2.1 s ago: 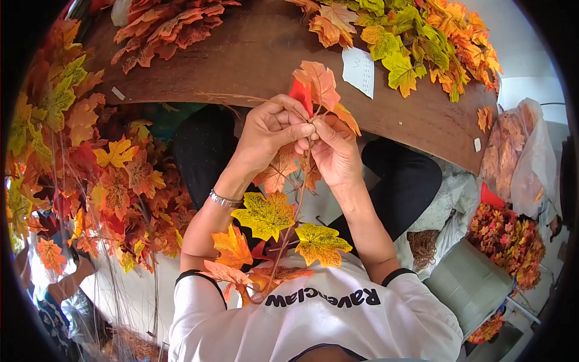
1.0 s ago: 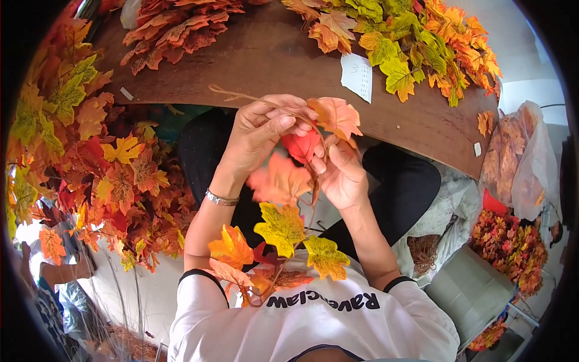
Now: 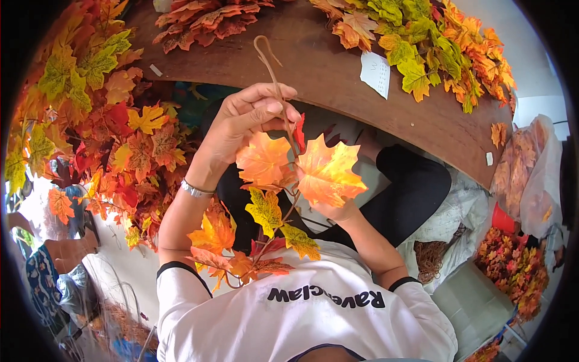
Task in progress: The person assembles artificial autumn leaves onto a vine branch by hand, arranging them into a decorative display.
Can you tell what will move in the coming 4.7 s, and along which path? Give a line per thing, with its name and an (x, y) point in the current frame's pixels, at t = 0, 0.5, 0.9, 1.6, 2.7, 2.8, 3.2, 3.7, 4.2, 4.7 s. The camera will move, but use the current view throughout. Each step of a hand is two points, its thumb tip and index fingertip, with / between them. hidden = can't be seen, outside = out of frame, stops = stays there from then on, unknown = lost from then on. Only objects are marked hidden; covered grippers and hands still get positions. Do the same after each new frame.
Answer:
brown vine branch with autumn leaves: (291, 195) (296, 195) (296, 194) (285, 192) (284, 211) (287, 209) (294, 202) (282, 197) (287, 194) (284, 200)
left hand: (275, 102)/(290, 95) (292, 103)/(306, 97) (292, 102)/(308, 99) (299, 127)/(297, 122) (319, 187)/(318, 179) (325, 185)/(322, 177) (337, 183)/(341, 184) (327, 176)/(331, 174) (334, 165)/(337, 162) (325, 169)/(329, 162)
right hand: (302, 199)/(297, 167) (305, 174)/(306, 162) (307, 175)/(308, 163) (296, 173)/(295, 168) (346, 194)/(342, 187) (369, 174)/(362, 170) (330, 48)/(324, 49) outside outside outside

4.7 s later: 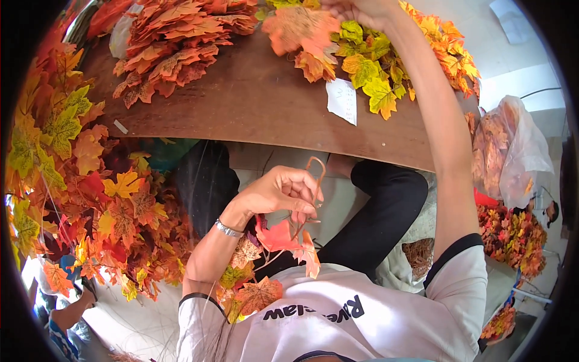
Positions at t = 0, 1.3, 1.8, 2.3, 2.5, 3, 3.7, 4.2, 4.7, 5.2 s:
brown vine branch with autumn leaves: (279, 244) (300, 245) (299, 246) (301, 250) (300, 244) (296, 247) (298, 243) (289, 251) (302, 260) (298, 253)
speckled salmon maple leaf pair: (301, 30) (322, 139) (315, 151) (330, 160) (324, 158) (326, 169) (345, 158) (300, 203) (325, 211) (305, 193)
left hand: (314, 210)/(317, 201) (313, 183)/(306, 160) (314, 185)/(306, 161) (315, 185)/(312, 159) (314, 182)/(314, 158) (317, 184)/(317, 163) (311, 167)/(314, 159) (307, 174)/(310, 170) (304, 200)/(310, 195) (272, 168)/(290, 167)
right hand: outside (331, 167)/(309, 168) (330, 173)/(312, 173) (335, 184)/(319, 177) (335, 177)/(325, 176) (332, 190)/(326, 178) (341, 186)/(319, 173) (301, 210)/(298, 202) (321, 216)/(312, 204) (340, 192)/(334, 166)

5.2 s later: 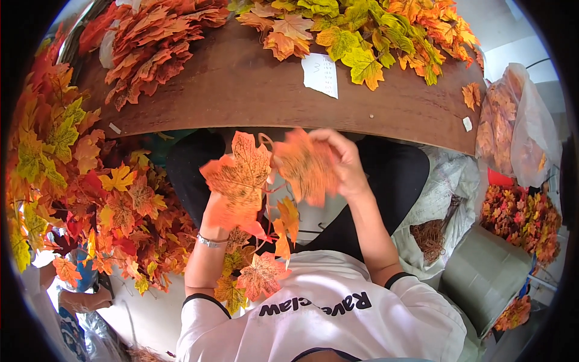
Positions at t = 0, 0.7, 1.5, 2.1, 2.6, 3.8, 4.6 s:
brown vine branch with autumn leaves: (270, 235) (250, 228) (263, 223) (263, 205) (263, 219) (250, 238) (252, 240)
speckled salmon maple leaf pair: (271, 174) (284, 204) (283, 189) (283, 175) (284, 174) (279, 186) (285, 188)
yellow red-tipped leaf pair: hidden hidden hidden hidden outside (340, 101) (300, 105)
left hand: (233, 152)/(254, 150) (279, 181)/(277, 166) (284, 164)/(291, 158) (264, 173)/(270, 166) (287, 159)/(292, 152) (287, 161)/(291, 148) (289, 169)/(296, 148)
right hand: (309, 168)/(301, 143) (314, 162)/(316, 160) (414, 7)/(410, 7) (413, 0)/(414, 1) (457, 2)/(452, 0) (324, 139)/(313, 137) (313, 145)/(304, 158)

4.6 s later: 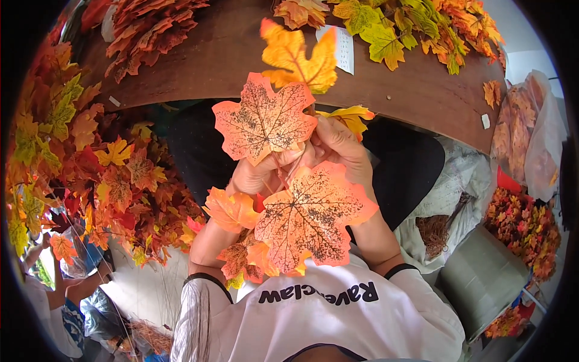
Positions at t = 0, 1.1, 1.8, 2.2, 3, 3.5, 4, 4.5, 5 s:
brown vine branch with autumn leaves: (249, 222) (250, 221) (257, 236) (267, 222) (274, 222) (278, 218) (287, 199) (293, 189) (308, 167)
speckled salmon maple leaf pair: (289, 167) (289, 168) (307, 206) (305, 192) (296, 199) (313, 185) (318, 184) (329, 165) (336, 154)
yellow red-tipped leaf pair: (312, 77) (323, 84) (347, 116) (329, 130) (287, 147) (328, 124) (293, 117) (300, 112) (311, 104)
orange maple leaf pair: (492, 92) (492, 92) (492, 92) (492, 92) (492, 92) (492, 92) (492, 92) (492, 92) (477, 79)
left hand: (295, 146)/(305, 124) (294, 143)/(304, 125) (303, 172)/(324, 163) (284, 151)/(292, 156) (264, 141)/(286, 126) (291, 146)/(288, 117) (290, 136)/(273, 114) (295, 140)/(290, 129) (310, 135)/(306, 125)
right hand: (324, 122)/(314, 135) (321, 132)/(308, 142) (324, 151)/(304, 120) (314, 156)/(320, 120) (297, 158)/(296, 148) (311, 152)/(290, 142) (308, 148)/(301, 146) (492, 102)/(490, 97) (475, 86)/(475, 83)

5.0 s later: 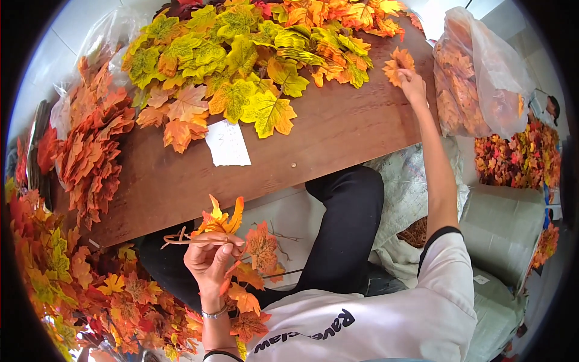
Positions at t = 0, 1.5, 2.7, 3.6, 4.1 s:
brown vine branch with autumn leaves: (237, 270) (237, 277) (218, 301) (231, 300) (229, 297)
speckled salmon maple leaf pair: (258, 249) (253, 261) (233, 291) (246, 287) (247, 284)
yellow red-tipped leaf pair: (220, 217) (229, 222) (186, 233) (187, 233) (178, 235)
orange maple leaf pair: (399, 66) (416, 48) (172, 239) (181, 224) (186, 221)
left hand: (229, 244)/(224, 236) (236, 242)/(232, 237) (211, 259)/(200, 251) (214, 255)/(207, 246) (202, 254)/(199, 249)
right hand: (401, 73)/(400, 70) (431, 62)/(426, 60) (220, 237)/(212, 235) (231, 223)/(219, 214) (237, 225)/(223, 215)

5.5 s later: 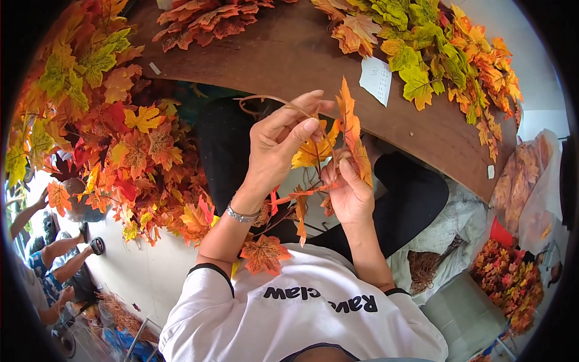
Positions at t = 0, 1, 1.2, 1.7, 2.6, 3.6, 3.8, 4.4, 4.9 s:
brown vine branch with autumn leaves: (299, 195) (242, 209) (192, 231) (282, 184) (296, 229) (286, 192) (283, 190) (286, 185) (297, 184)
speckled salmon maple leaf pair: (317, 195) (235, 263) (240, 243) (247, 212) (239, 246) (253, 210) (249, 209) (241, 200) (251, 197)
yellow red-tipped leaf pair: (315, 149) (207, 189) (159, 242) (276, 188) (265, 226) (275, 192) (273, 190) (276, 184) (286, 184)
orange maple leaf pair: (353, 134) (273, 161) (227, 191) (303, 164) (316, 233) (330, 174) (328, 175) (331, 173) (339, 175)
left hand: (314, 118)/(320, 100) (261, 96)/(258, 105) (254, 148)/(246, 152) (313, 135)/(309, 142) (318, 214)/(329, 214) (339, 159)/(338, 156) (339, 159)/(340, 158) (338, 165)/(343, 162) (336, 168)/(341, 166)
right hand: (347, 163)/(344, 147) (232, 252)/(223, 238) (171, 281)/(162, 268) (306, 213)/(304, 206) (315, 120)/(299, 116) (430, 47)/(420, 48) outside/(433, 0) outside (439, 9)/(444, 12)

